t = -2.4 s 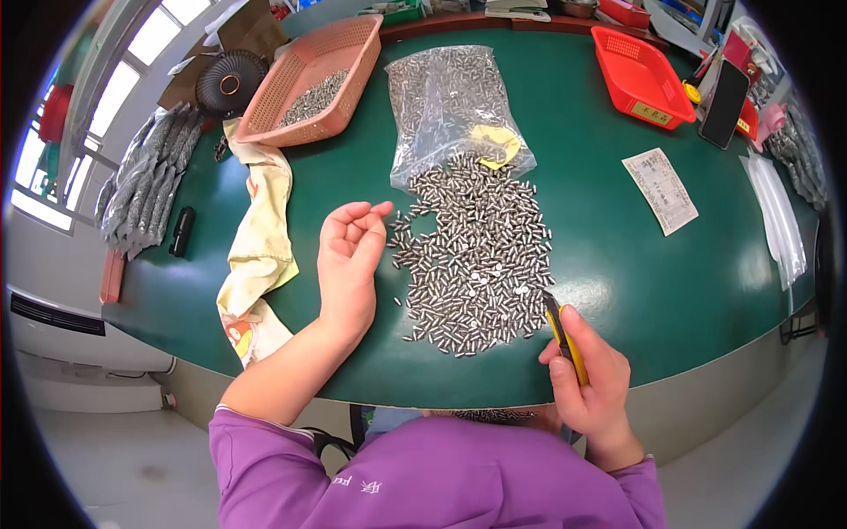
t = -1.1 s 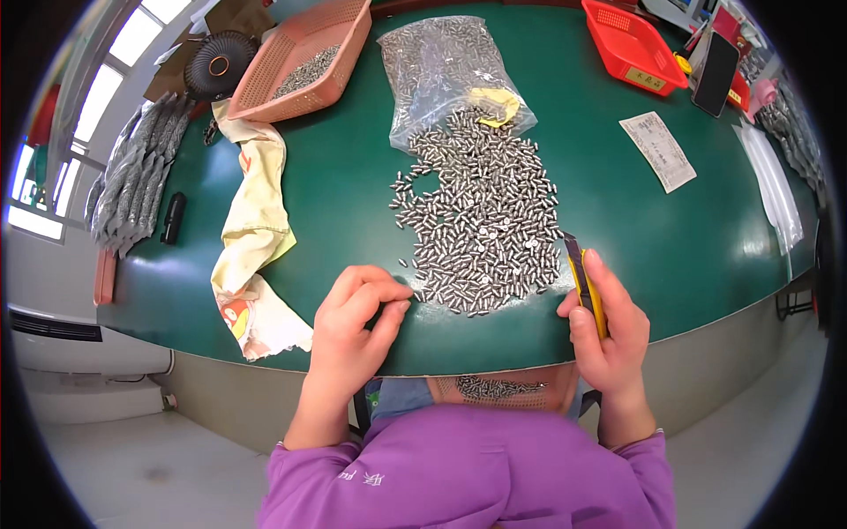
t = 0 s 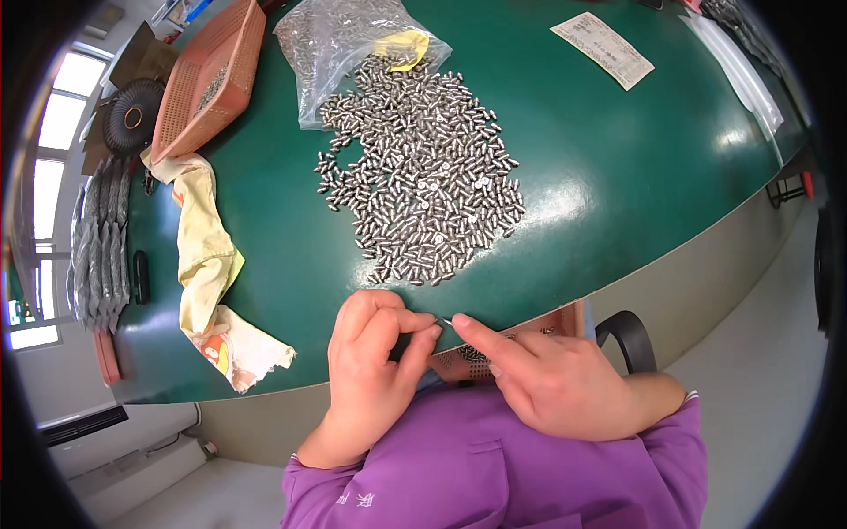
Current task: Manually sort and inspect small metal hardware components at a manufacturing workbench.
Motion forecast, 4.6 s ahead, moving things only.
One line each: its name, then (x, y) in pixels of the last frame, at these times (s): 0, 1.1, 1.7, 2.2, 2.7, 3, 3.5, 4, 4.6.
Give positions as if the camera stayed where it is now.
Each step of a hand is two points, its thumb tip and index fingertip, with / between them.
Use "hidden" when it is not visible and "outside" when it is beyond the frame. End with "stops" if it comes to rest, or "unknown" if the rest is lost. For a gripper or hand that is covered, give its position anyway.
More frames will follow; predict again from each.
yellow and black utility knife: (458, 325) (483, 326) (446, 320) (440, 319) (451, 315) (446, 317) (442, 320) (452, 320) (454, 314)
small metal pin: hidden (371, 278) (422, 318) (424, 317) hidden hidden hidden hidden hidden
small metal pin: hidden hidden hidden hidden (380, 279) (409, 310) (425, 317) hidden hidden
left hand: (429, 331)/(421, 324) (367, 297)/(362, 278) (408, 326)/(402, 325) (410, 326)/(405, 327) (369, 297)/(367, 280) (398, 317)/(395, 309) (418, 325)/(410, 326) (441, 357)/(433, 345) (417, 315)/(424, 303)
right hand: (496, 369)/(464, 320) (514, 361)/(481, 299) (491, 367)/(457, 318) (486, 375)/(449, 318) (497, 362)/(461, 308) (490, 363)/(458, 313) (487, 375)/(453, 320) (503, 366)/(461, 319) (493, 364)/(465, 310)

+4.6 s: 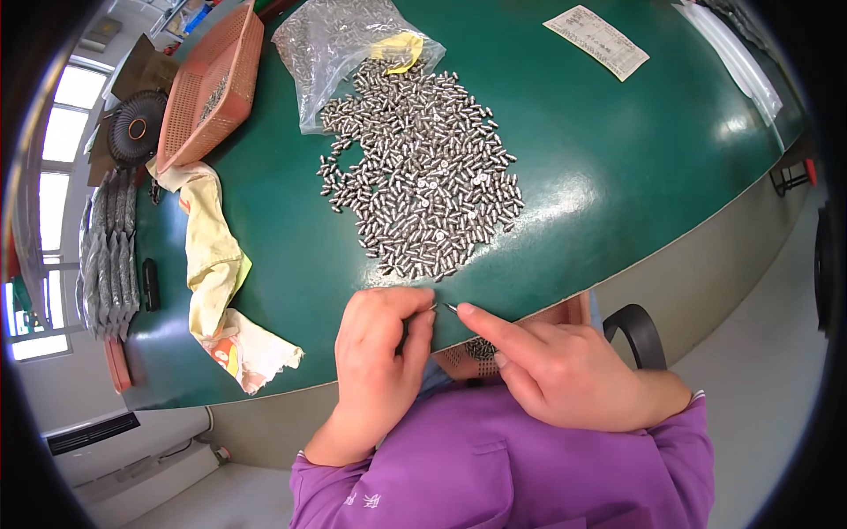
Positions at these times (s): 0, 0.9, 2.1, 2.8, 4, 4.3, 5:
yellow and black utility knife: (458, 311) (451, 313) (461, 306) (479, 291) (474, 298) (469, 300) (468, 307)
small metal pin: hidden hidden hidden hidden (436, 271) (449, 299) (453, 304)
left hand: (422, 314)/(428, 301) (433, 329)/(424, 302) (439, 309)/(431, 313) (440, 289)/(439, 283) (428, 280)/(423, 275) (431, 305)/(429, 303) (442, 313)/(437, 313)
right hand: (499, 360)/(468, 307) (500, 362)/(465, 303) (491, 361)/(475, 302) (527, 343)/(490, 288) (524, 347)/(486, 292) (502, 354)/(482, 297) (498, 361)/(483, 306)

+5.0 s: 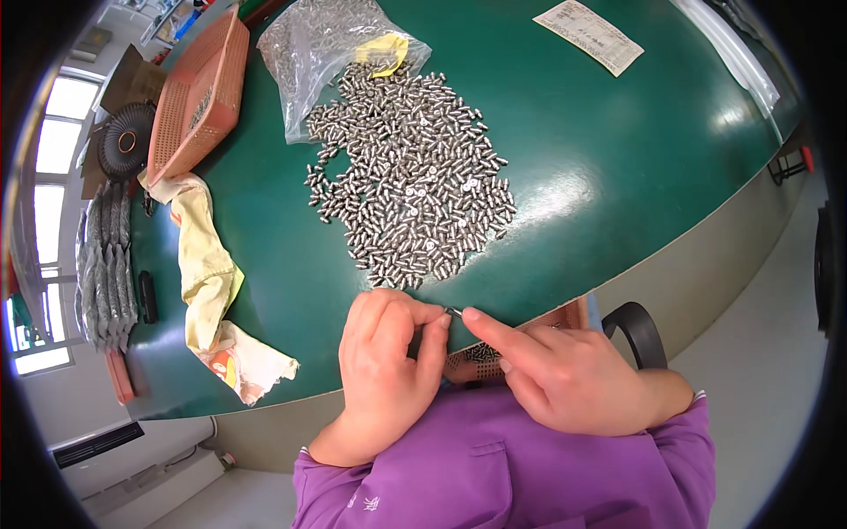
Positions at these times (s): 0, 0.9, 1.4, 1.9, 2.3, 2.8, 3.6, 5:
yellow and black utility knife: (462, 315) (468, 313) (467, 313) (463, 315) (461, 313) (484, 312) (454, 319) (447, 320)
small metal pin: hidden (426, 284) (445, 313) (447, 310) (448, 311) hidden hidden hidden
left hand: (437, 320)/(431, 321) (419, 294)/(408, 293) (436, 323)/(437, 307) (437, 320)/(431, 318) (439, 320)/(431, 321) (430, 328)/(423, 320) (420, 323)/(415, 318) (423, 325)/(416, 322)
right hand: (495, 368)/(477, 313) (525, 356)/(478, 309) (514, 365)/(482, 310) (492, 370)/(480, 313) (501, 371)/(473, 314) (527, 355)/(486, 302) (488, 367)/(467, 313) (497, 369)/(459, 318)

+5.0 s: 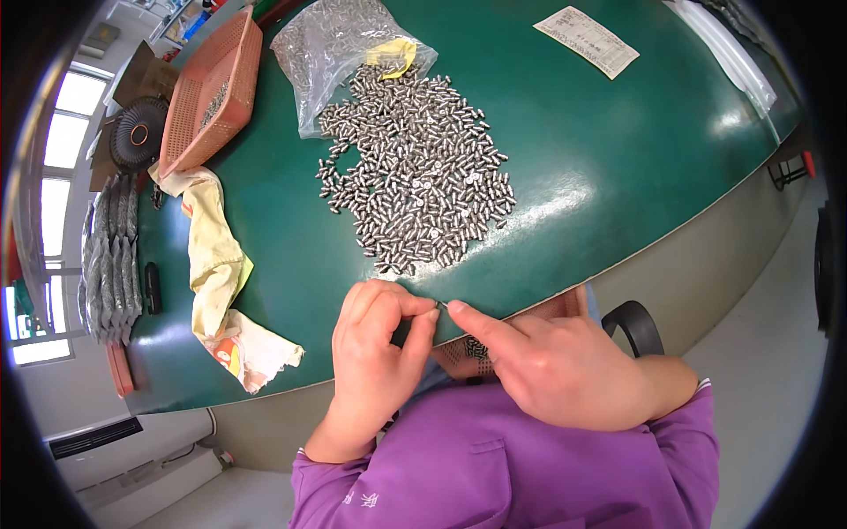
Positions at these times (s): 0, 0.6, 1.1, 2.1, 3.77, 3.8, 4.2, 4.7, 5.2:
yellow and black utility knife: (450, 308) (484, 315) (457, 308) (463, 309) (450, 314) (450, 314) (446, 310) (473, 314) (449, 306)
small metal pin: hidden hidden hidden hidden hidden hidden hidden (401, 272) (429, 299)
left hand: (426, 315)/(420, 311) (415, 296)/(410, 293) (428, 310)/(418, 311) (406, 302)/(401, 300) (420, 312)/(410, 311) (420, 312)/(411, 311) (420, 313)/(408, 314) (392, 285)/(388, 274) (415, 308)/(407, 305)
right hand: (497, 358)/(461, 306) (516, 354)/(488, 296) (488, 359)/(468, 305) (503, 351)/(469, 298) (491, 359)/(460, 307) (489, 360)/(459, 308) (483, 361)/(455, 305) (506, 348)/(471, 294) (485, 352)/(460, 301)

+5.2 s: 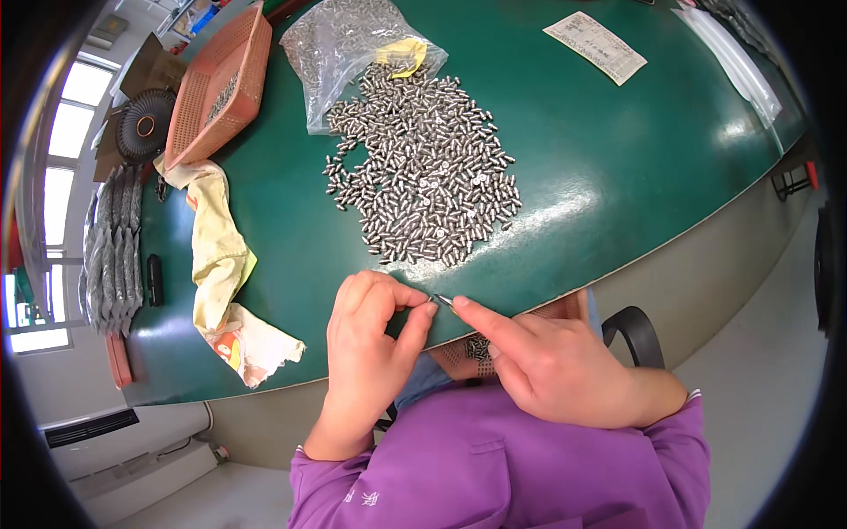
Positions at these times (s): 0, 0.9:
yellow and black utility knife: (453, 305) (477, 313)
left hand: (418, 307)/(410, 303) (378, 277)/(372, 266)
right hand: (487, 352)/(463, 300) (508, 347)/(476, 290)

